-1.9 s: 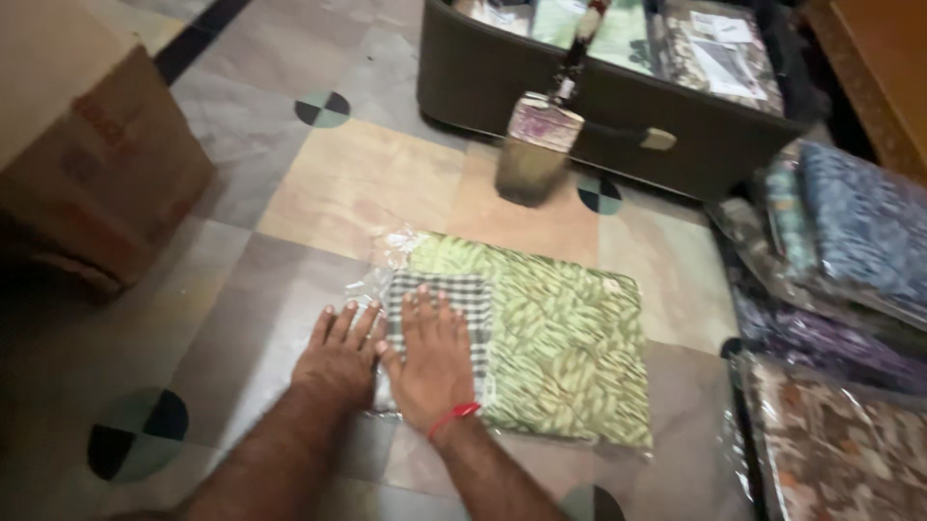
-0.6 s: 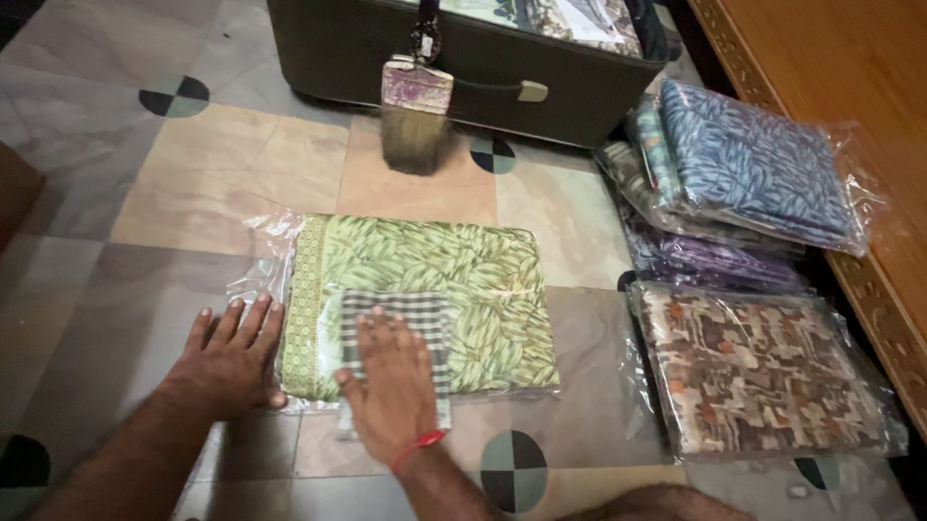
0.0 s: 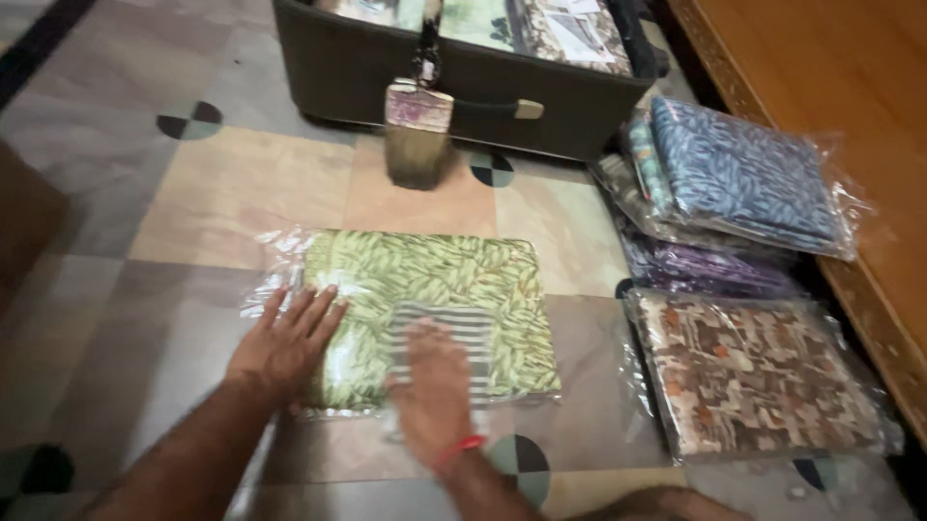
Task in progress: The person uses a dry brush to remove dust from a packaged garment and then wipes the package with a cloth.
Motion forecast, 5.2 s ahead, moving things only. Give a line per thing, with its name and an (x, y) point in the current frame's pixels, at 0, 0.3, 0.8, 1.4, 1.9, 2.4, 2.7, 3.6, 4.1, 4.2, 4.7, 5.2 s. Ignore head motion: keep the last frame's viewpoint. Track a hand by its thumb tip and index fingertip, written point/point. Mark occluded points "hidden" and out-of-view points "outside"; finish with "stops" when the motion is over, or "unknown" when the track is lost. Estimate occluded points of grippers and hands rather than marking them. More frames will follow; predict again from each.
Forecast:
checkered cloth: (439, 368) (382, 375) (510, 362) (446, 365) (433, 274) (444, 317) (443, 354) (432, 266) (522, 274) (521, 275) (458, 354) (442, 292)
left hand: (293, 412)/(341, 301) (287, 415)/(331, 307) (287, 409)/(338, 298) (291, 405)/(340, 292) (287, 416)/(340, 297) (289, 415)/(342, 297) (319, 396)/(344, 296) (359, 389)/(370, 274) stops
right hand: (390, 378)/(416, 328) (327, 385)/(353, 330) (465, 355)/(493, 319) (395, 369)/(427, 322) (382, 275)/(408, 240) (393, 327)/(418, 284) (400, 346)/(418, 309) (388, 261)/(408, 229) (485, 262)/(506, 237) (482, 265)/(504, 241) (411, 353)/(435, 310) (396, 291)/(417, 253)

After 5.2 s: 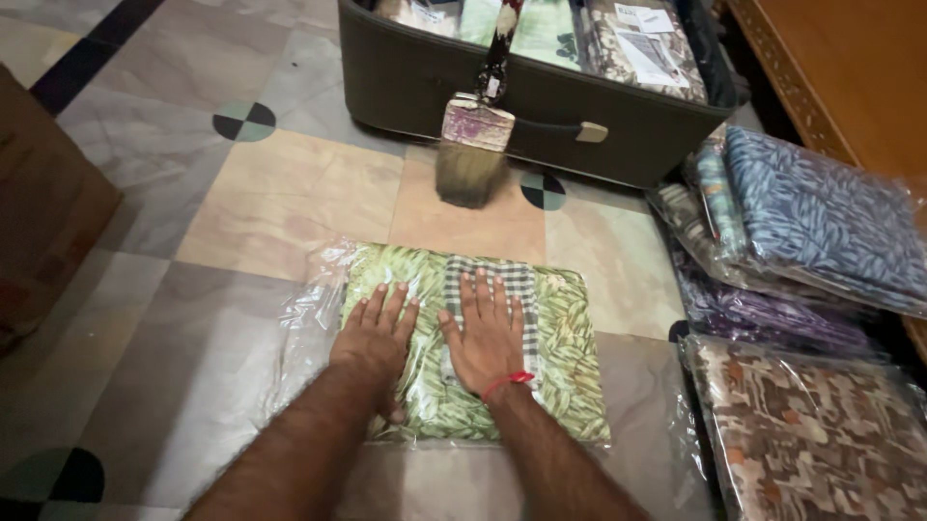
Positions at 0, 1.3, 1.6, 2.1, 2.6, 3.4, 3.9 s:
checkered cloth: (490, 321) (420, 380) (384, 397) (352, 360) (341, 293) (310, 394) (336, 286)
left hand: (391, 422)/(412, 297) (462, 398)/(446, 338) (422, 407)/(394, 353) (382, 351)/(367, 307) (369, 294)/(356, 250) (349, 390)/(329, 341) (378, 282)/(352, 243)
right hand: (442, 317)/(466, 278) (496, 333)/(506, 297) (440, 350)/(443, 306) (437, 352)/(441, 309) (431, 348)/(438, 305) stops

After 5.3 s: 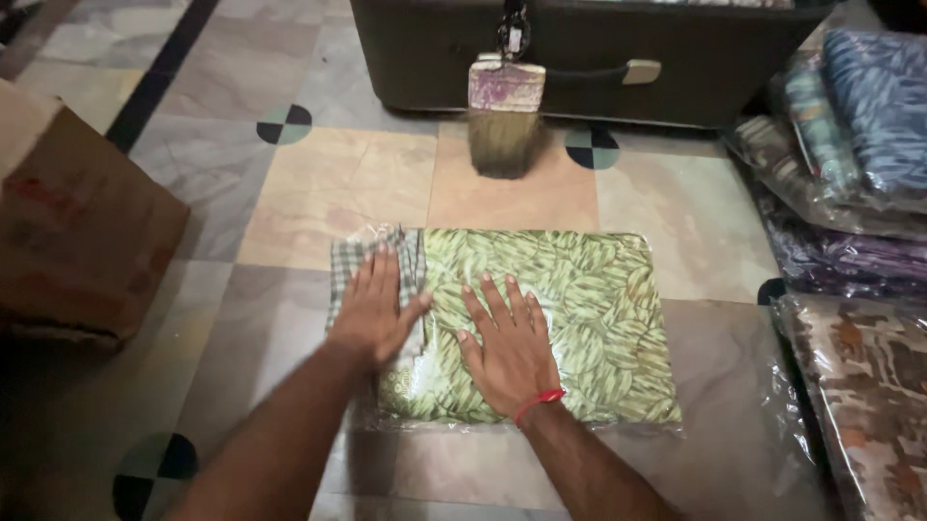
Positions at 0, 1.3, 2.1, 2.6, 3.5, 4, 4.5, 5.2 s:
checkered cloth: (377, 294) (407, 415) (485, 393) (608, 376) (592, 271) (646, 339) (626, 332) (641, 340)
left hand: (429, 293)/(387, 248) (361, 416)/(358, 336) (342, 411)/(384, 331) (355, 393)/(388, 332) (414, 409)/(427, 303) (424, 401)/(420, 302) (472, 230)/(478, 219) (488, 254)/(484, 217)
right hand: (462, 335)/(468, 288) (365, 419)/(380, 351) (440, 390)/(457, 335) (560, 367)/(587, 322) (541, 262)/(563, 222) (638, 331)/(636, 286) (591, 342)/(578, 300) (628, 312)/(614, 275)

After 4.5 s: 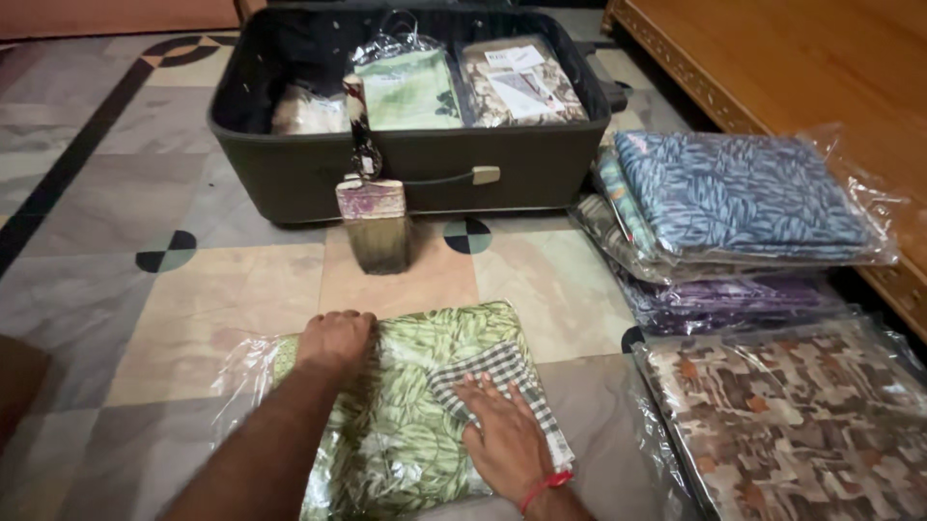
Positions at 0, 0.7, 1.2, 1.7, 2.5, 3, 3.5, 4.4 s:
green leaf-print garment in clear plastic bag: (408, 412) (412, 410) (408, 379) (388, 399) (393, 406) (387, 435) stops
checkered cloth: (503, 412) (510, 419) (580, 384) outside outside outside (386, 487) (387, 491)
left hand: (358, 337)/(365, 325) (374, 359)/(370, 323) (381, 339)/(401, 292) (352, 483)/(363, 468) outside/(297, 442) outside/(319, 443) outside/(306, 430) outside/(261, 435)
right hand: (473, 428)/(458, 389) (496, 395)/(480, 362) (523, 347)/(535, 251) (514, 484)/(512, 461) (467, 485)/(472, 419) (478, 499)/(475, 423) outside/(368, 465) (349, 517)/(352, 450)

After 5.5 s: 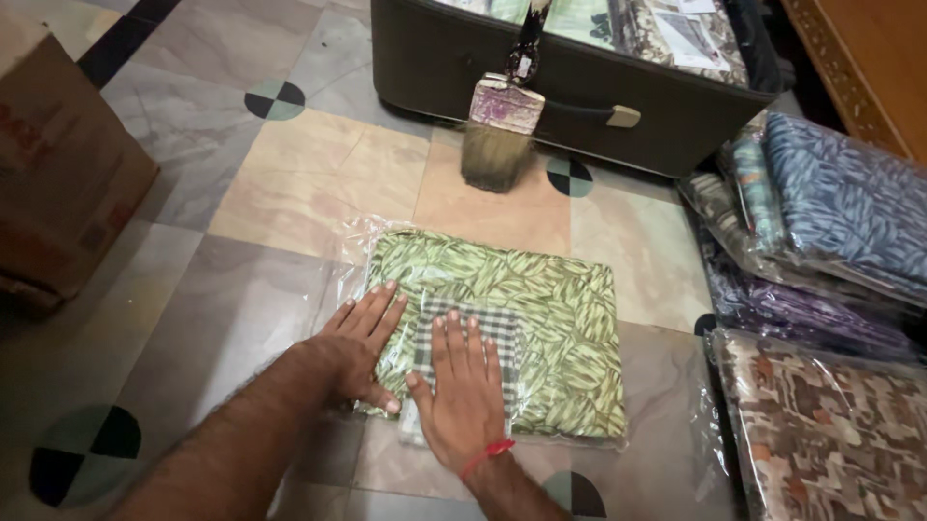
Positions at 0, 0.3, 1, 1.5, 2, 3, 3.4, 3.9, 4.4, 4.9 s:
checkered cloth: (463, 370) (464, 320) (464, 271) (466, 332) (468, 407) (469, 285) (469, 285) (459, 376) (491, 388) (546, 391)
right hand: (411, 375)/(440, 322) (414, 318)/(444, 273) (417, 262)/(442, 231) (418, 332)/(444, 284) (419, 422)/(441, 361) (424, 281)/(449, 245) (424, 277)/(451, 236) (405, 372)/(439, 318) (442, 391)/(467, 334) (501, 380)/(534, 342)

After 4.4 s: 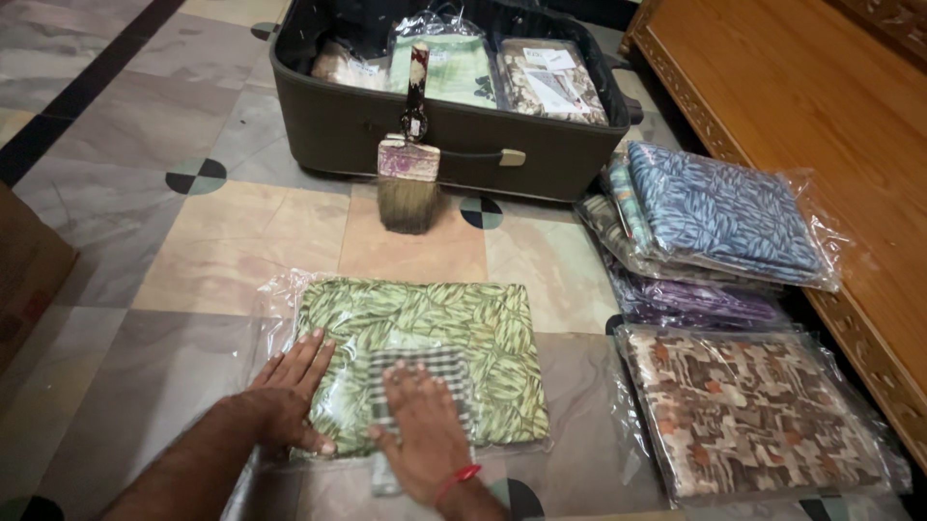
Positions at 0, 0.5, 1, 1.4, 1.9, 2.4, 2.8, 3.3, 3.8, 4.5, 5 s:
checkered cloth: (420, 415) (477, 410) (362, 418) (419, 409) (519, 410) (472, 411) (379, 376) (419, 318) (514, 322) (410, 389) (408, 339)
left hand: (330, 452)/(330, 342) (331, 454)/(331, 343) (329, 430)/(326, 343) (329, 452)/(328, 341) stops
right hand: (372, 426)/(392, 368) (433, 407)/(460, 366) (303, 421)/(344, 369) (374, 403)/(407, 360) (486, 392)/(521, 364) (428, 403)/(461, 368) (327, 377)/(352, 331) (375, 317)/(392, 282) (478, 315)/(496, 287) (356, 387)/(382, 343) (359, 338)/(381, 299)

